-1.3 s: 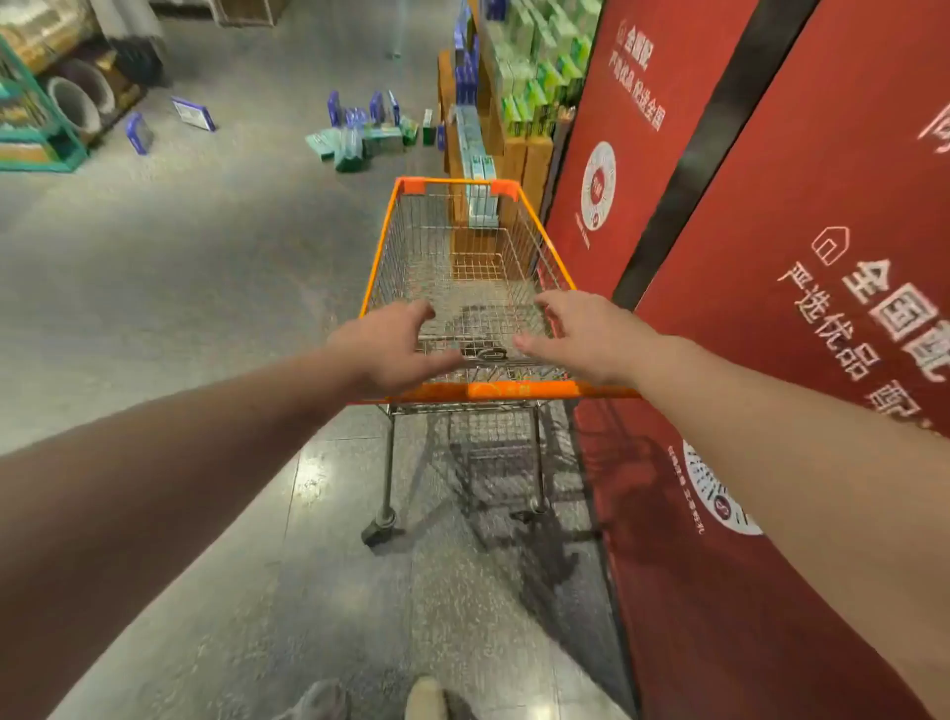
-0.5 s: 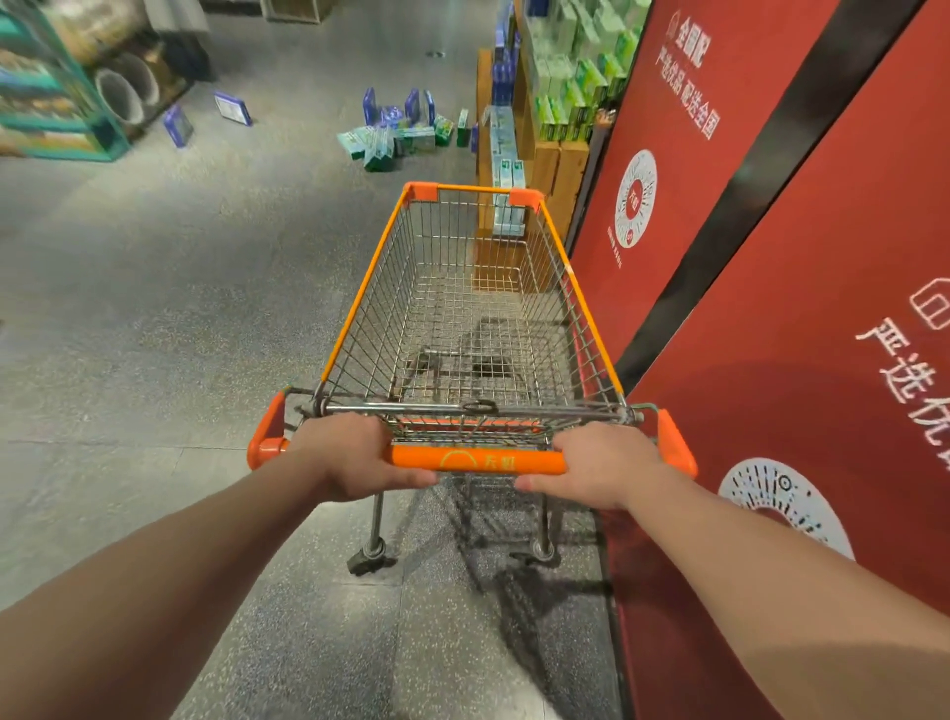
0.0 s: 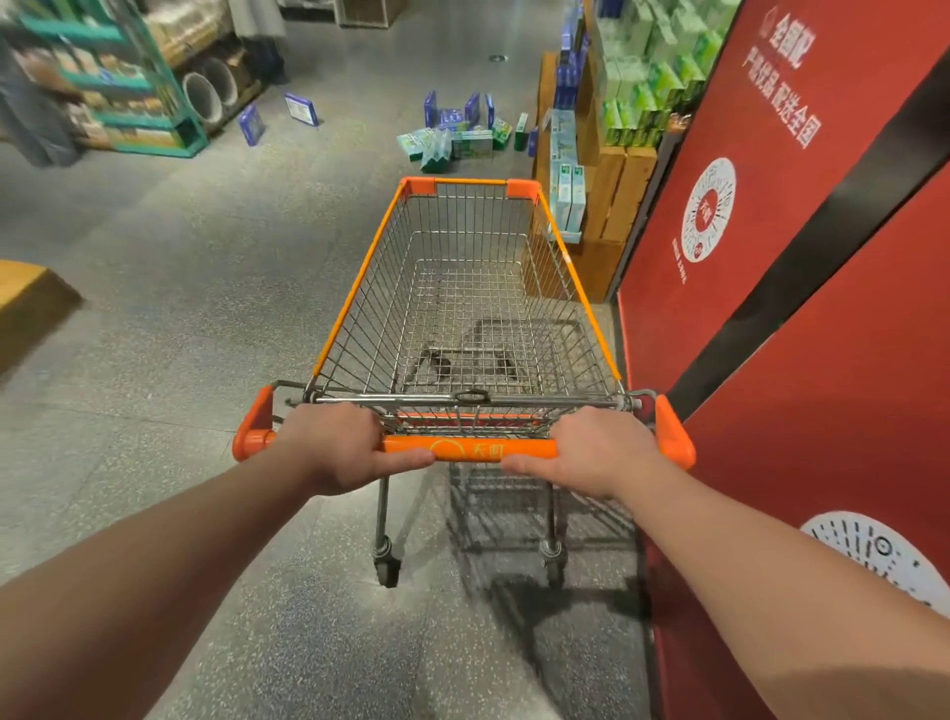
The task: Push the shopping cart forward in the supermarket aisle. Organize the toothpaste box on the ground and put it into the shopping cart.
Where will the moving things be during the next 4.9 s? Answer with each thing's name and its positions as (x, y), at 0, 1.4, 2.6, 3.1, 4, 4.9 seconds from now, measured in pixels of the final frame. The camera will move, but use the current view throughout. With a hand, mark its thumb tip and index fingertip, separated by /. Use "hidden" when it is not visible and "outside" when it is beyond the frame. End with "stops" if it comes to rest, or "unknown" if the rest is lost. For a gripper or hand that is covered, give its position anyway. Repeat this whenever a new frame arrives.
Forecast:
orange-trimmed wire shopping cart: (468, 327) (311, 79) outside outside outside (317, 132)
left hand: (432, 463)/(353, 461) (300, 137)/(261, 160) (262, 10)/(245, 33) outside/(246, 1) outside outside
right hand: (503, 467)/(574, 465) (337, 129)/(383, 150) (283, 2)/(315, 25) outside/(311, 5) outside outside

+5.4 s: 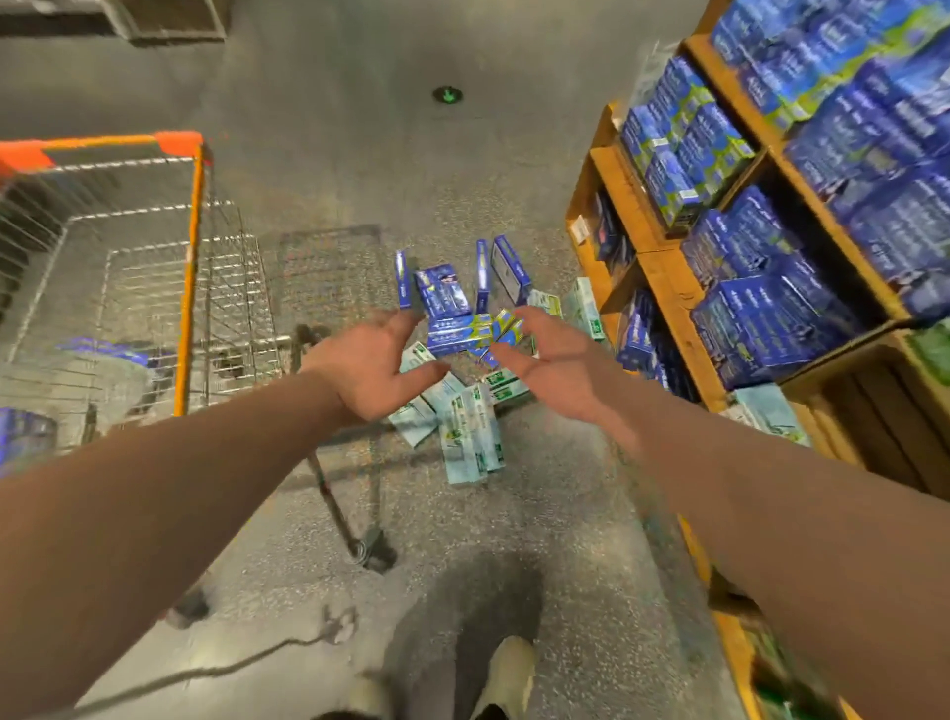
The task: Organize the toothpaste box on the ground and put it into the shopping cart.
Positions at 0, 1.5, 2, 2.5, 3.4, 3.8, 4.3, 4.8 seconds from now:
pair of pale green Darlie toothpaste boxes: (471, 434) (471, 438) (456, 445) (453, 445) (424, 316) (361, 212) (76, 180) outside
left hand: (448, 357)/(424, 303) (480, 423)/(452, 387) (462, 418)/(434, 402) (472, 404)/(449, 389) (407, 234)/(363, 253) (276, 184)/(254, 43) outside outside
right hand: (495, 342)/(512, 307) (474, 416)/(485, 390) (453, 436)/(468, 390) (436, 446)/(475, 410) (420, 317)/(423, 255) (289, 160)/(280, 72) outside outside

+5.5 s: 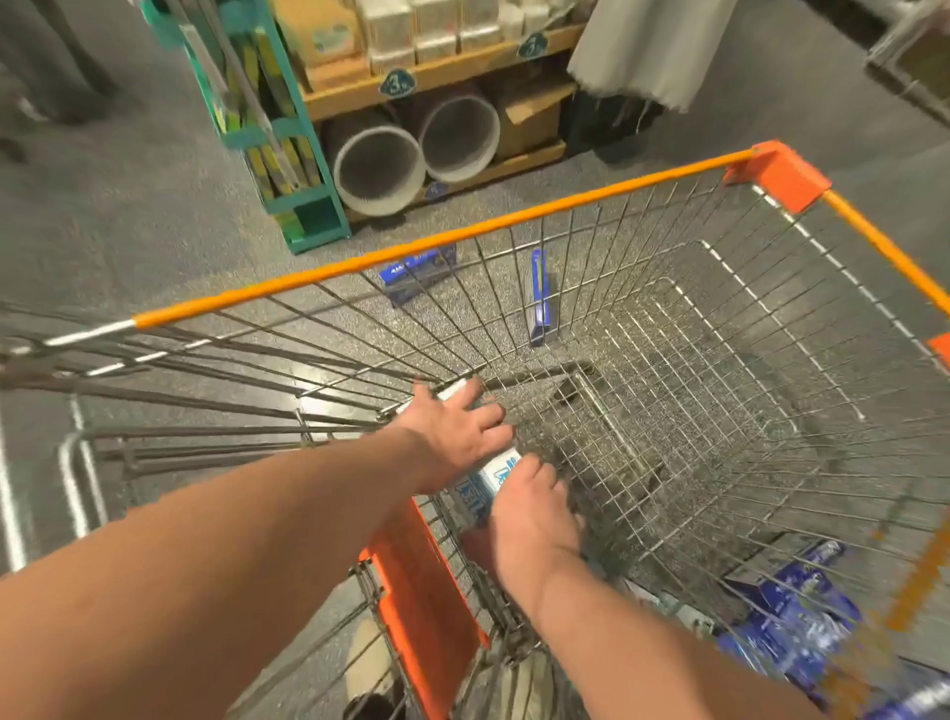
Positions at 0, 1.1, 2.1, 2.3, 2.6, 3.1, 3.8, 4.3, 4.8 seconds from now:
pair of pale green Darlie toothpaste boxes: (490, 478) (472, 515) (465, 466) stops
left hand: (462, 454)/(503, 424) (454, 510)/(500, 459) unknown
right hand: (519, 481)/(528, 452) (478, 541)/(504, 500) unknown

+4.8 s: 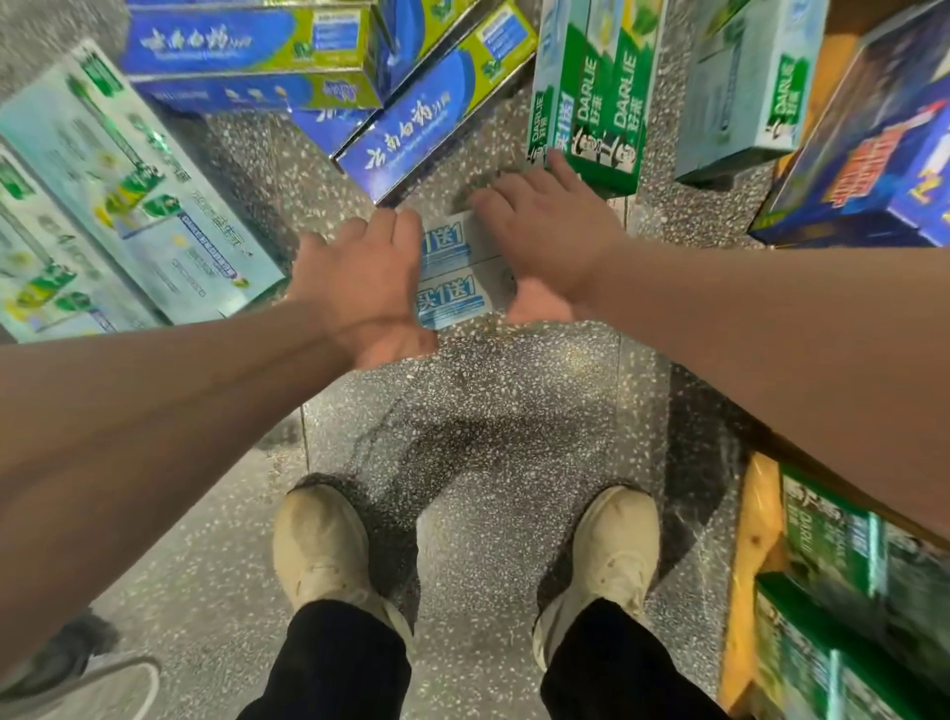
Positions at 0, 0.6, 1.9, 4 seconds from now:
pair of pale green Darlie toothpaste boxes: (460, 270) outside hidden hidden
right hand: (530, 242)/(481, 184) (657, 242)/outside unknown

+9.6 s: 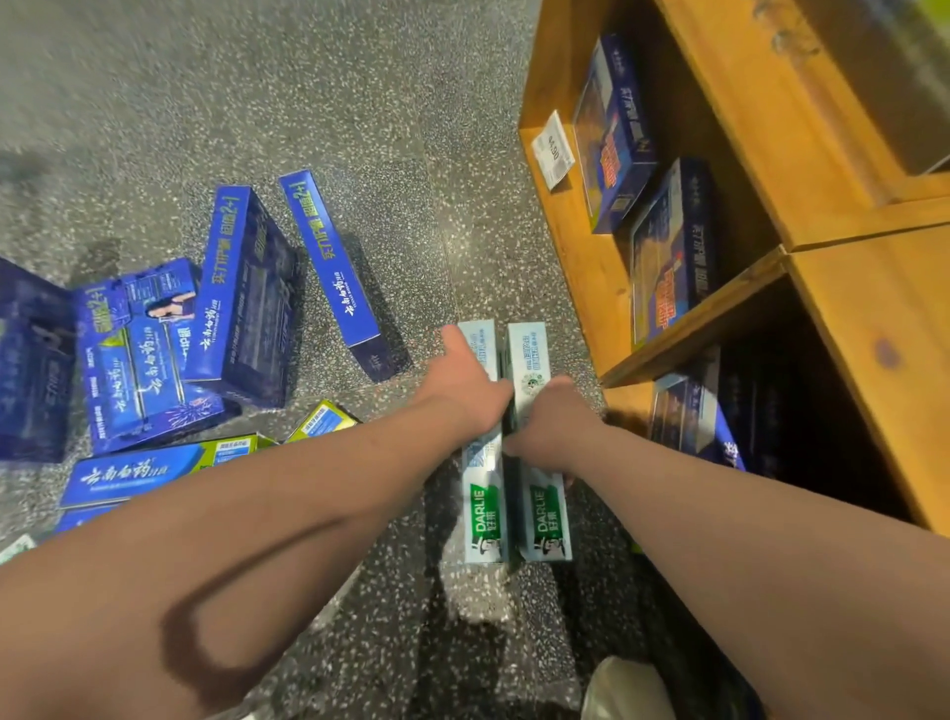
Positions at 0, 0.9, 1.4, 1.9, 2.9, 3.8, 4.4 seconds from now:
green Darlie toothpaste box: (481, 442) (503, 435) (462, 421) hidden hidden hidden hidden
green Darlie toothpaste box: (539, 442) (547, 426) (503, 342) hidden hidden hidden hidden
left hand: (497, 382)/(464, 353) (500, 392)/(498, 350) (377, 385)/(443, 279) unknown
right hand: (504, 435)/(554, 392) (474, 438)/(548, 388) (475, 499)/(512, 307) unknown

